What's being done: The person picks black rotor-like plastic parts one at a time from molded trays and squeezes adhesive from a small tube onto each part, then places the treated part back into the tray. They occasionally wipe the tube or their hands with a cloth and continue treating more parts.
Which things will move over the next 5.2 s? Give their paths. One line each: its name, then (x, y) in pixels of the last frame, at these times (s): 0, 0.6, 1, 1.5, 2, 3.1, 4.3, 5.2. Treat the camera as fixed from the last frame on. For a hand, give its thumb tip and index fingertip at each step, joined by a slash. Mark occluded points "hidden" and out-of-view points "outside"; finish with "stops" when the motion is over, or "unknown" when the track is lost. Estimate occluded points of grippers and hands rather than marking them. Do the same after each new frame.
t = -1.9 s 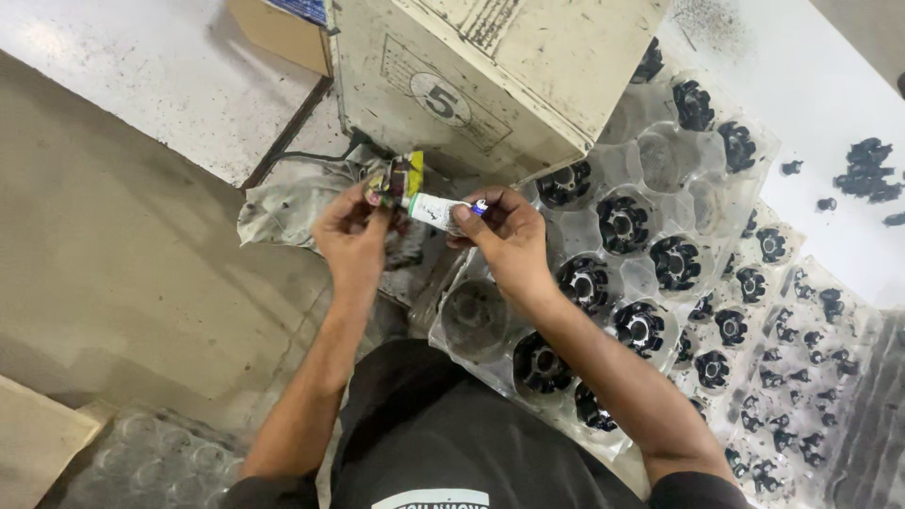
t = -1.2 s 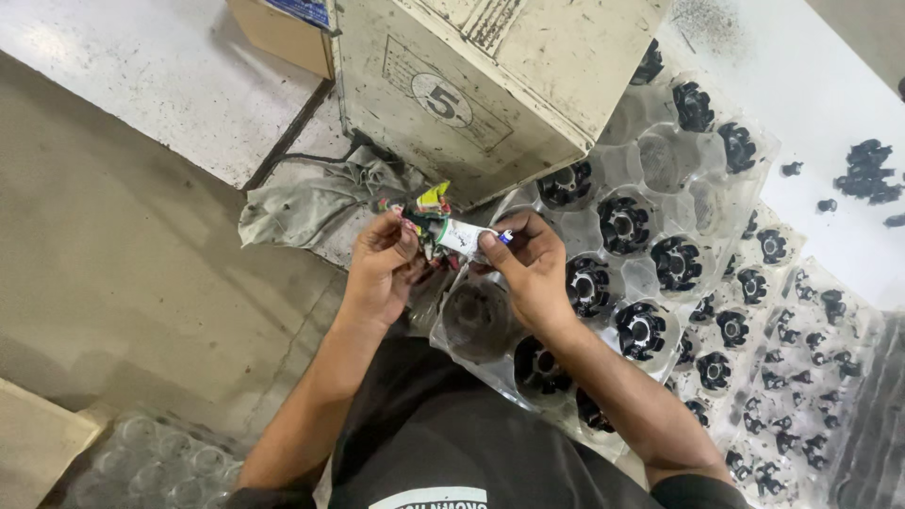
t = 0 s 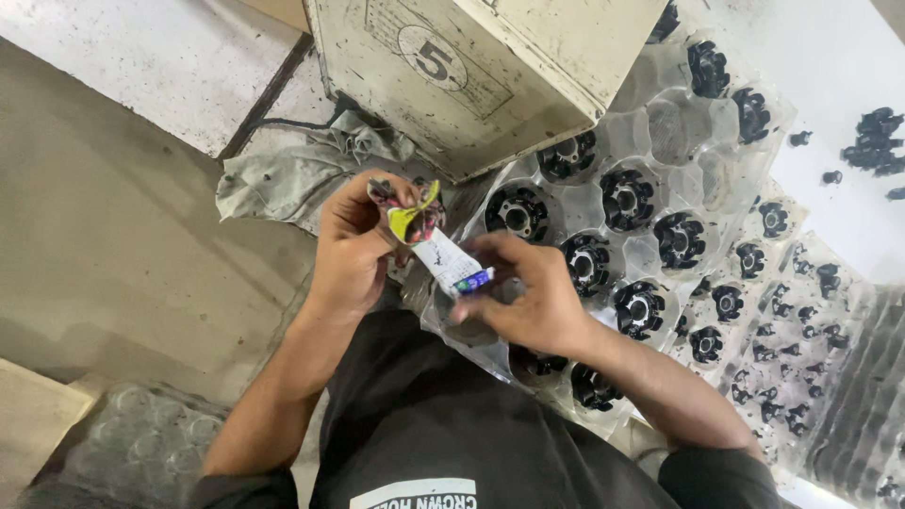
adhesive tube: (450, 263) (461, 278) (476, 282) (491, 271) (470, 252) (496, 276) (483, 279) (514, 279)
colorful patterned rag: (409, 215) (424, 213) (440, 233) (429, 241) (417, 239) (449, 252) (451, 206) (444, 241)
left hand: (407, 215)/(404, 207) (422, 222)/(424, 204) (423, 230)/(439, 221) (432, 265)/(431, 254) (426, 247)/(413, 245) (447, 248)/(448, 239) (439, 201)/(456, 193) (427, 243)/(444, 235)
right hand: (460, 309)/(472, 256) (490, 347)/(496, 327) (488, 317)/(497, 307) (512, 293)/(498, 246) (485, 275)/(484, 228) (487, 298)/(473, 301) (498, 334)/(517, 306) (559, 306)/(495, 267)

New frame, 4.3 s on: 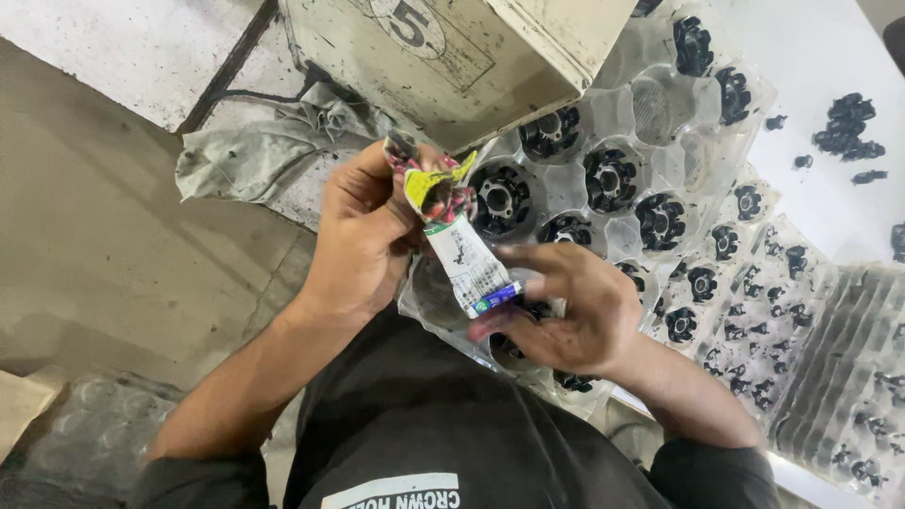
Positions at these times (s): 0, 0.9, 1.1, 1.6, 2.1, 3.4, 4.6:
adhesive tube: (467, 263) (498, 262) (501, 234) (476, 251) (481, 234) (672, 382) (661, 440)
colorful patterned rag: (431, 184) (425, 221) (444, 230) (408, 213) (397, 217) hidden hidden
left hand: (419, 178)/(437, 170) (406, 223)/(424, 214) (448, 245)/(447, 240) (411, 222)/(408, 212) (385, 219)/(377, 207) (632, 368)/(649, 355) (649, 402)/(638, 376)
right hand: (481, 319)/(502, 291) (546, 290)/(478, 250) (508, 257)/(480, 238) (488, 264)/(500, 250) (489, 254)/(504, 221) (690, 399)/(675, 376) (667, 460)/(665, 434)

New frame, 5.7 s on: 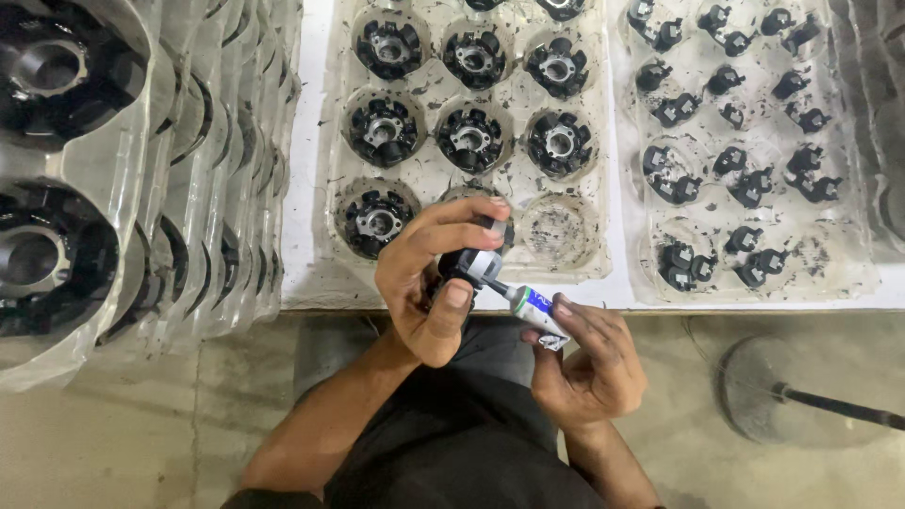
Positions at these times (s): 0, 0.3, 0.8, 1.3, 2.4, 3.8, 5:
adhesive tube: (536, 311) (541, 278) (546, 289) (556, 284) (543, 302) (667, 279) (568, 343)
black rotor part: (475, 252) (486, 231) (480, 236) (450, 234) (456, 252) (558, 231) (558, 231)
black rotor part: (559, 143) (559, 143) (559, 143) (559, 143) (559, 143) (578, 221) (522, 288)
left hand: (464, 280)/(486, 235) (463, 228)/(491, 191) (450, 231)/(482, 200) (384, 222)/(430, 185) (398, 222)/(455, 208) (572, 237)/(547, 236) (500, 302)/(528, 252)
right hand: (539, 321)/(568, 310) (559, 293)/(571, 279) (565, 304)/(576, 295) (552, 288)/(584, 290) (557, 310)/(577, 307) (670, 297)/(687, 277) (562, 353)/(595, 371)

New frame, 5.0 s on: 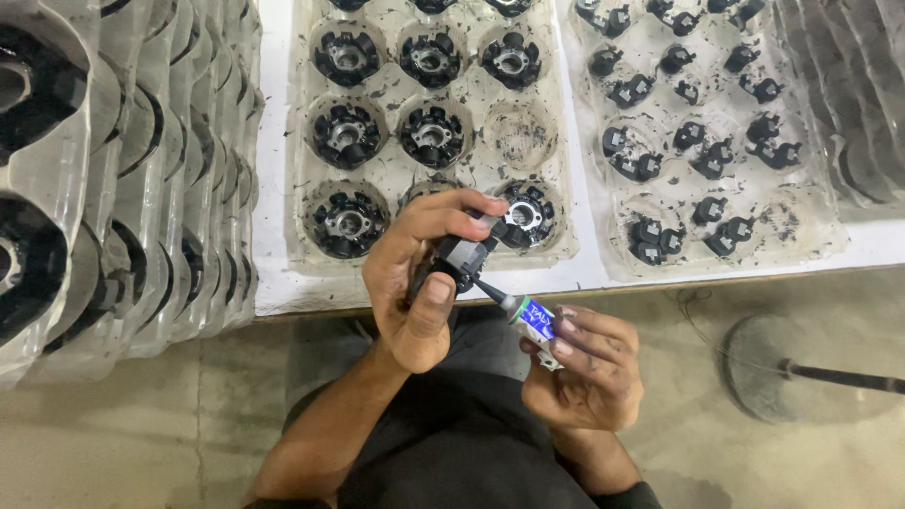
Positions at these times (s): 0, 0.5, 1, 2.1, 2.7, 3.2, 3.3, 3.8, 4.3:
adhesive tube: (536, 322) (538, 322) (543, 321) (537, 315) (660, 294) (618, 286) (602, 281) (566, 272) (534, 332)
black rotor part: (455, 257) (453, 256) (449, 250) (462, 249) (528, 126) (517, 134) stops
black rotor part: (346, 55) (346, 55) (346, 55) (346, 55) (346, 55) (346, 55) (352, 55) (412, 151) (426, 266)
left hand: (446, 277)/(475, 231) (450, 267)/(477, 228) (408, 251)/(444, 206) (402, 230)/(458, 207) (524, 77)/(530, 78) (348, 45)/(332, 33) (352, 69)/(331, 61) (370, 159)/(379, 124) (394, 283)/(441, 232)
right hand: (533, 334)/(562, 346) (551, 336)/(565, 342) (557, 334)/(573, 339) (546, 333)/(565, 336) (667, 309)/(704, 313) (630, 302)/(648, 282) (619, 292)/(628, 269) (571, 286)/(587, 265) (525, 339)/(563, 358)

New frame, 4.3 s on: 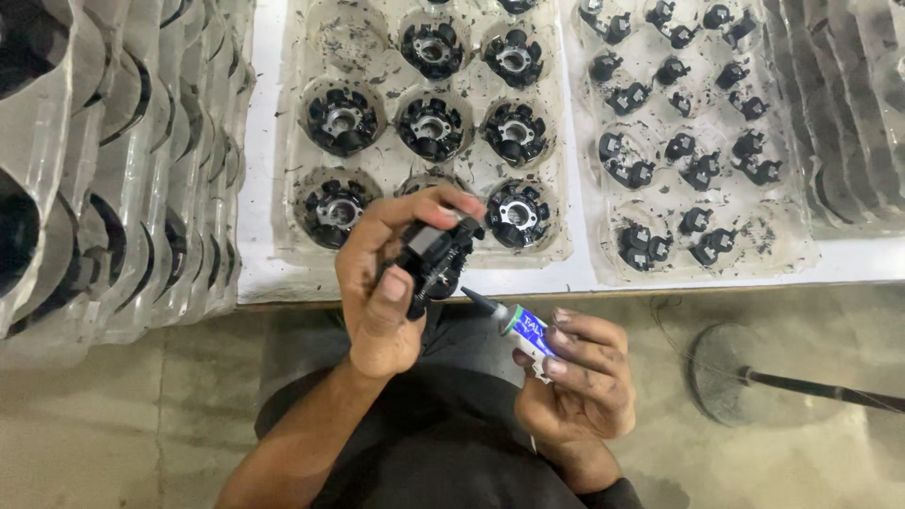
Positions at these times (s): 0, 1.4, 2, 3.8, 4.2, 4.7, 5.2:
adhesive tube: (526, 332) (526, 331) (521, 332) (575, 335) (545, 304) (545, 358) (542, 356)
black rotor part: (436, 260) (425, 265) (432, 273) (350, 37) stops
black rotor part: hidden hidden hidden outside (431, 190) (481, 282) (483, 285)
left hand: (395, 276)/(442, 227) (362, 254)/(412, 207) (370, 252)/(425, 224) outside (392, 175)/(419, 133) (457, 303)/(486, 255) (466, 311)/(493, 259)
right hand: (516, 338)/(554, 359) (532, 339)/(553, 357) (524, 337)/(542, 362) (575, 353)/(607, 342) (542, 320)/(578, 317) (536, 358)/(572, 382) (549, 360)/(558, 384)

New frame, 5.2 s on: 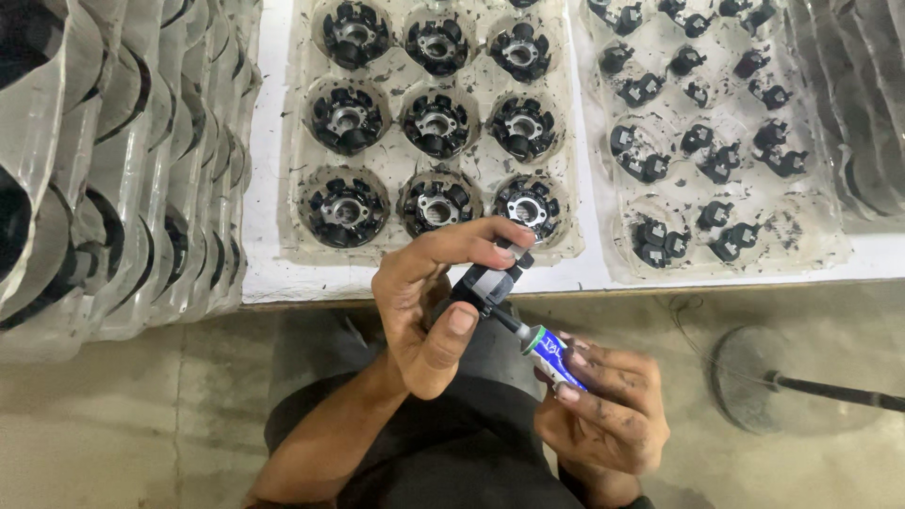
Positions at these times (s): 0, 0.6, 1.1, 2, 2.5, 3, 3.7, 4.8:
adhesive tube: (553, 356) (554, 356) (552, 346) (569, 316) (530, 314) (535, 328) (556, 343) (552, 383)
black rotor part: (488, 280) (474, 268) (465, 271) (431, 176) hidden hidden outside outside
black rotor part: (437, 45) (437, 45) (437, 45) (437, 45) (437, 45) (437, 45) (437, 45) (435, 309)
left hand: (469, 307)/(498, 253) (453, 295)/(475, 246) (403, 253)/(454, 216) (367, 142)/(419, 133) unknown
right hand: (561, 361)/(570, 385) (568, 364)/(576, 384) (549, 347)/(581, 375) (560, 319)/(594, 334) (527, 319)/(550, 327) (536, 336)/(565, 341) (555, 359)/(586, 358) (545, 382)/(584, 413)

